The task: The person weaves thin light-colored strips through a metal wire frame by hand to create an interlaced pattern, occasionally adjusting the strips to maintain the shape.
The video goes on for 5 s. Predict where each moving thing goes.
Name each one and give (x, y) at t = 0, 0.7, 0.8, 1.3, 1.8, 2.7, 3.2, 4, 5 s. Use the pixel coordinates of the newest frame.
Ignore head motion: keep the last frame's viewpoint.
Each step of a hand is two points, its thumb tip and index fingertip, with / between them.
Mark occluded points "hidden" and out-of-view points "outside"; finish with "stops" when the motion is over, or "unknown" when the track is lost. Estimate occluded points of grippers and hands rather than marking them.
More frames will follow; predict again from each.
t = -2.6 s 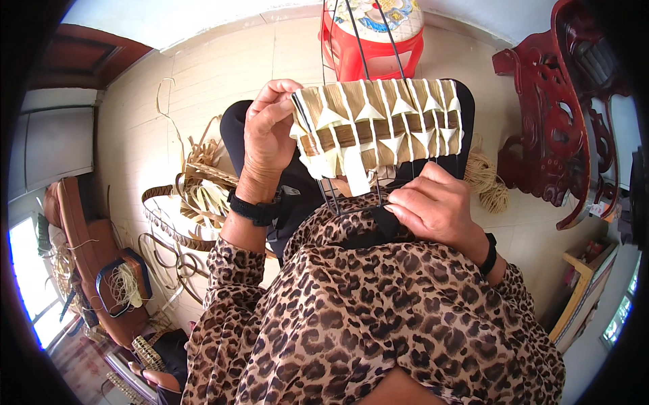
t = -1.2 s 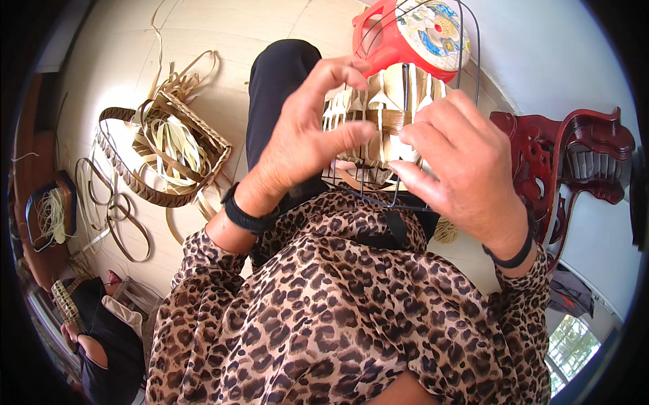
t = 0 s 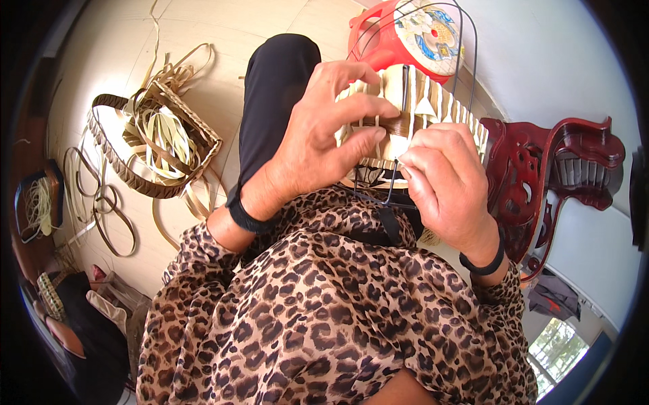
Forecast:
woven basket on black wire frame: (404, 124) (410, 129) (411, 129) (409, 129) (406, 128) (404, 133) (406, 133) (403, 134) (405, 143)
flat cream weaving strip: (400, 150) (415, 166) (417, 166) (422, 162) stops
left hand: (388, 128)/(398, 107) (379, 149)/(387, 139) (381, 152)/(389, 142) (381, 147)/(389, 134) (391, 103)/(401, 90) (373, 135)/(394, 124) (377, 142)/(388, 137) (381, 138)/(395, 131) (390, 154)/(397, 152)
right hand: (418, 158)/(418, 146) (428, 147)/(430, 136) (429, 146)/(431, 135) (435, 107)/(431, 86) (424, 102)/(422, 90) (424, 109)/(419, 92) (419, 109)/(421, 96) (415, 103)/(413, 95) (420, 151)/(425, 140)

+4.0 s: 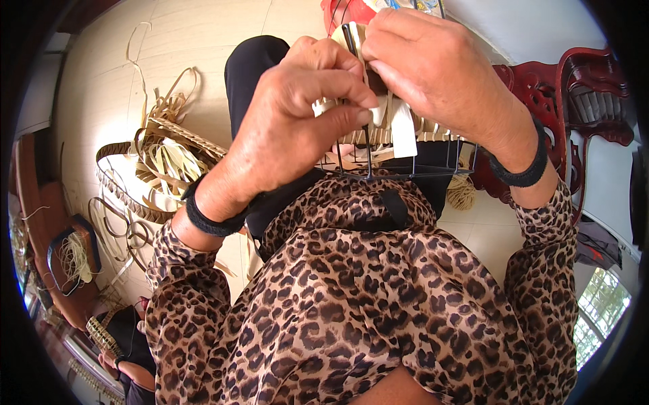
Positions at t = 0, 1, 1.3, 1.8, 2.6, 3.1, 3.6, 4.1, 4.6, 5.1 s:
woven basket on black wire frame: (387, 99) (393, 108) (395, 108) (382, 104) (390, 94) (393, 91) (408, 99) (394, 89) (387, 91) (399, 87)
left hand: (365, 110)/(376, 98) (380, 124)/(389, 121) (394, 134)/(391, 136) (375, 77)/(363, 72) (391, 45)/(396, 26) (386, 61)/(385, 30) (380, 62)/(387, 35) (377, 45)/(386, 18) (370, 52)/(379, 22) (376, 55)/(369, 49)
right hand: (391, 63)/(384, 56) (414, 113)/(414, 99) (416, 117)/(414, 102) (390, 64)/(389, 60) (413, 39)/(407, 37) (428, 114)/(426, 73) (415, 137)/(417, 124) (402, 49)/(402, 31) (375, 72)/(379, 66) (399, 48)/(400, 30)

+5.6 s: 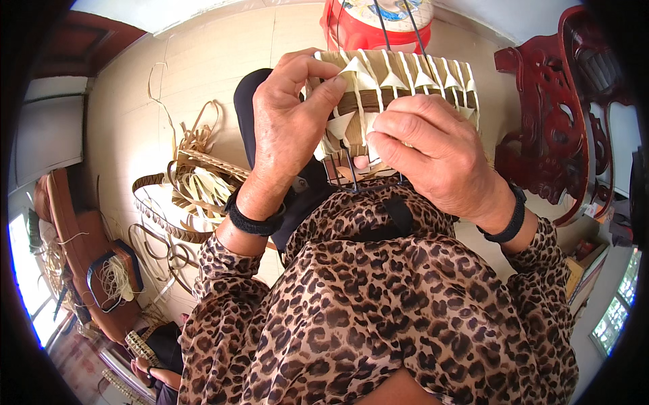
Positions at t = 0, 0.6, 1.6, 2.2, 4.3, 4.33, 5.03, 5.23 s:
woven basket on black wire frame: (393, 101) (398, 113) (386, 109) (380, 102) (398, 102) stops
flat cream weaving strip: (373, 138) (377, 151) (369, 153) (379, 115) (399, 145) (399, 145) (391, 145) (386, 148)
left hand: (347, 77)/(343, 70) (361, 87)/(353, 76) (333, 94)/(344, 74) (361, 120)/(355, 110) (382, 134)/(393, 126) (381, 134)/(393, 126) (360, 126)/(386, 96) (354, 137)/(385, 109)
right hand: (393, 139)/(388, 127) (390, 166)/(395, 161) (387, 175)/(388, 167) (405, 98)/(402, 101) (409, 149)/(415, 151) (410, 150)/(416, 151) (413, 148)/(414, 129) (408, 155)/(402, 131)

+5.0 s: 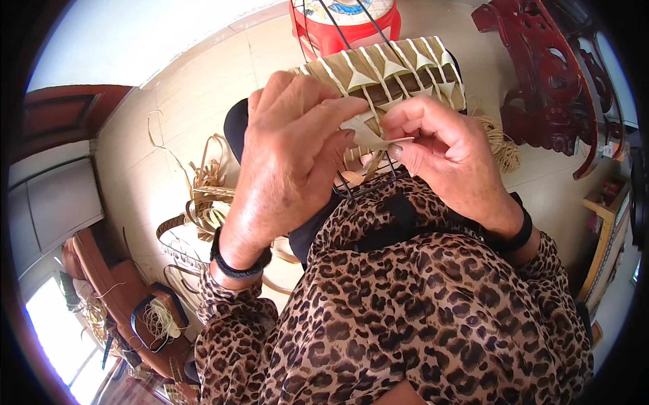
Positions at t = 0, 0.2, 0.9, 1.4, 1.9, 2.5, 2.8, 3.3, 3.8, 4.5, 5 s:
woven basket on black wire frame: (377, 96) (377, 95) (376, 97) (373, 99) (374, 100) (376, 99) (378, 99) (380, 105) (381, 109) (378, 108) (385, 113)
flat cream weaving strip: (377, 140) (374, 143) (379, 144) (379, 150) (387, 126) (390, 118) (389, 118) (392, 131) (400, 147) (390, 130) (393, 145)
left hand: (344, 129)/(358, 95) (342, 142)/(362, 107) (361, 142)/(386, 109) (360, 150)/(365, 133) (372, 137)/(373, 128) (377, 135)/(381, 128) (374, 136)/(382, 128) (385, 156)/(385, 146) (358, 154)/(356, 95) (367, 149)/(362, 138) (387, 159)/(382, 150)
right hand: (401, 137)/(396, 118) (398, 145)/(386, 123) (399, 142)/(383, 131) (403, 167)/(371, 132) (397, 116)/(385, 127) (398, 129)/(399, 120) (406, 125)/(405, 134) (397, 133)/(403, 144) (400, 147)/(411, 155) (398, 129)/(395, 142) (406, 138)/(412, 163)

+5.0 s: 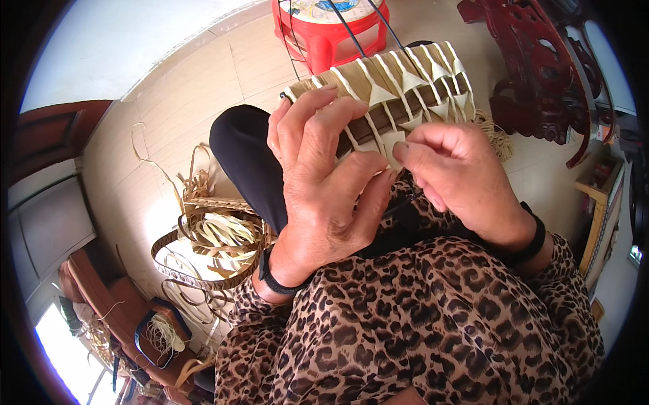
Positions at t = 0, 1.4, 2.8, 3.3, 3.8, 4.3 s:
woven basket on black wire frame: (381, 113) (368, 114) (390, 132) (383, 133) (375, 131) (374, 130)
flat cream weaving strip: (391, 147) (368, 152) (390, 180) (385, 173) (375, 170) (382, 166)
left hand: (386, 161)/(382, 153) (361, 168)/(360, 160) (385, 206)/(376, 178) (395, 210)/(377, 182) (396, 197)/(377, 173) (384, 180)/(375, 167)
right hand: (404, 139)/(411, 163) (393, 149)/(390, 138) (412, 189)/(407, 167) (410, 184)/(400, 163) (405, 172)/(390, 148) (414, 165)/(402, 146)

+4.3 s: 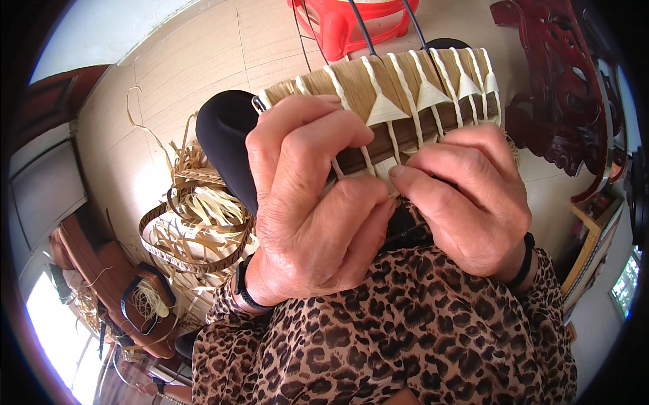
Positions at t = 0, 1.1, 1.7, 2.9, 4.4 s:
woven basket on black wire frame: (383, 132) (376, 121) stops
flat cream weaving strip: (385, 172) (362, 164) (357, 162) (355, 156) (373, 153)
left hand: (385, 187)/(378, 175) (351, 174)/(340, 152) (352, 165)/(337, 131) (360, 150)/(341, 129) (365, 155)/(365, 135)
right hand: (420, 174)/(412, 156) (398, 155)/(406, 142) (395, 148)/(399, 134) (400, 135)/(387, 131) (411, 129)/(417, 115)

